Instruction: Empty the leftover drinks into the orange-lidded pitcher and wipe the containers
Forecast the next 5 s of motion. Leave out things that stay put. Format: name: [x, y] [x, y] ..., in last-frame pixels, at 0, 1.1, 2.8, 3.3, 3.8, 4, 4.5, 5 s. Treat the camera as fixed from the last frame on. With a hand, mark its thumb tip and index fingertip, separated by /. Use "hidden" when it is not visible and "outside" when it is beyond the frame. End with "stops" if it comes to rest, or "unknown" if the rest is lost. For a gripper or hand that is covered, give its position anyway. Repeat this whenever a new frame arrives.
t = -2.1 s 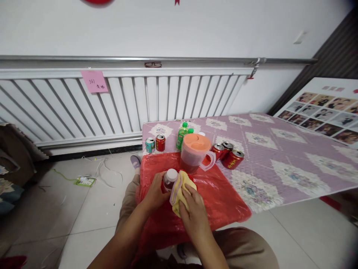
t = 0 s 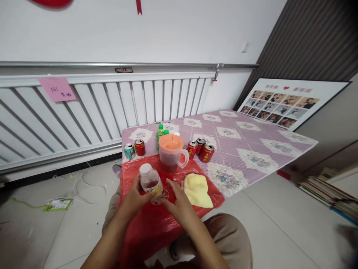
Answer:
clear white-capped bottle with yellow label: [151, 183] [210, 173] [226, 155] [223, 151] stops
yellow cloth: [197, 190] [197, 190] [197, 190] [197, 190] [197, 190] [197, 190] [194, 188] [214, 186]
left hand: [155, 190]/[148, 172] [128, 192]/[123, 183] unknown
right hand: [163, 199]/[164, 179] [200, 179]/[209, 173] [218, 162]/[223, 158] [216, 157]/[220, 154] [217, 157]/[223, 155] [221, 161]/[224, 162] [196, 202]/[189, 184] [221, 188]/[212, 176]

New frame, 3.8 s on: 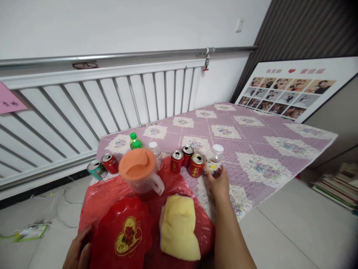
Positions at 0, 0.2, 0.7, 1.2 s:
yellow cloth: [180, 226] [180, 226] [174, 221] [200, 220]
left hand: [89, 242]/[91, 227] [89, 241]/[90, 227] [88, 241]/[90, 226] [81, 241]/[84, 225]
right hand: [207, 170]/[215, 165] [211, 176]/[215, 176] [173, 251]/[166, 218] [208, 231]/[195, 207]

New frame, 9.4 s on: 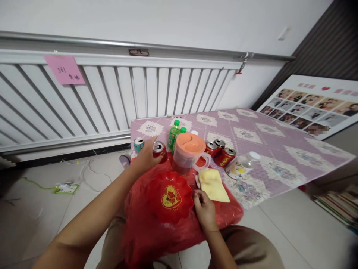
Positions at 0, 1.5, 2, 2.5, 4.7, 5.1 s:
red drink can: [159, 152] [168, 187] [168, 187] [169, 187] [167, 180] [167, 181]
orange-lidded pitcher: [188, 153] [188, 153] [188, 153] [188, 154] [213, 184] [209, 186]
left hand: [160, 155]/[157, 136] [168, 196]/[165, 176] [168, 196]/[165, 176] [169, 196]/[166, 176] [168, 189]/[162, 168] [167, 191]/[161, 169]
right hand: [195, 193]/[193, 192] [195, 195]/[193, 194] [206, 183]/[205, 180] [208, 155]/[201, 159] [235, 168]/[235, 174] [225, 167]/[240, 184]

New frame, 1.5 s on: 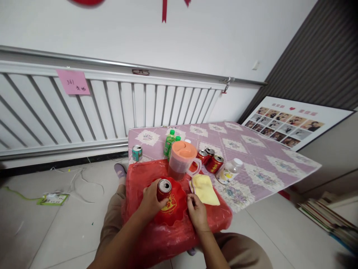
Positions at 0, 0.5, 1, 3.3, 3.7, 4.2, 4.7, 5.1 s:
red drink can: [163, 191] [164, 191] [164, 191] [163, 183] [163, 185] stops
orange-lidded pitcher: [182, 159] [182, 159] [182, 160] [203, 185] [199, 186] [196, 184] stops
left hand: [164, 199]/[161, 180] [164, 199]/[161, 180] [165, 199]/[162, 180] [164, 191]/[159, 172] [163, 193]/[158, 173] [164, 195]/[158, 174] stops
right hand: [188, 197]/[186, 197] [197, 184]/[197, 183] [198, 160]/[193, 164] [218, 168]/[219, 174] [210, 167]/[222, 180] [203, 165]/[209, 173] [197, 165]/[205, 173] [196, 165]/[203, 172]

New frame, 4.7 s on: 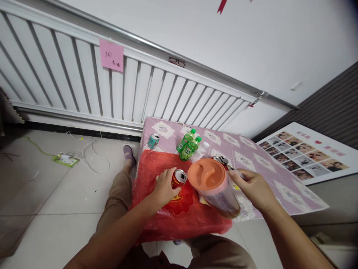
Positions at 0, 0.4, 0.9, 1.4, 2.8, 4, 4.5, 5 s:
right hand: [227, 171]/[230, 180] [224, 170]/[227, 179] [221, 169]/[230, 180] [220, 170]/[225, 179] [217, 168]/[223, 178] [218, 167]/[227, 178] stops

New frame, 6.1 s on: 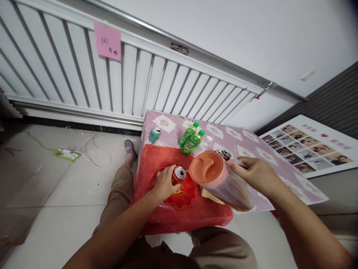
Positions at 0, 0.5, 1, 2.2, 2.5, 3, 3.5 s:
right hand: [224, 161]/[238, 173] [223, 160]/[239, 173] [223, 161]/[237, 173] [224, 161]/[234, 172] [224, 162]/[233, 171] [223, 162]/[230, 170] [222, 161]/[235, 172]

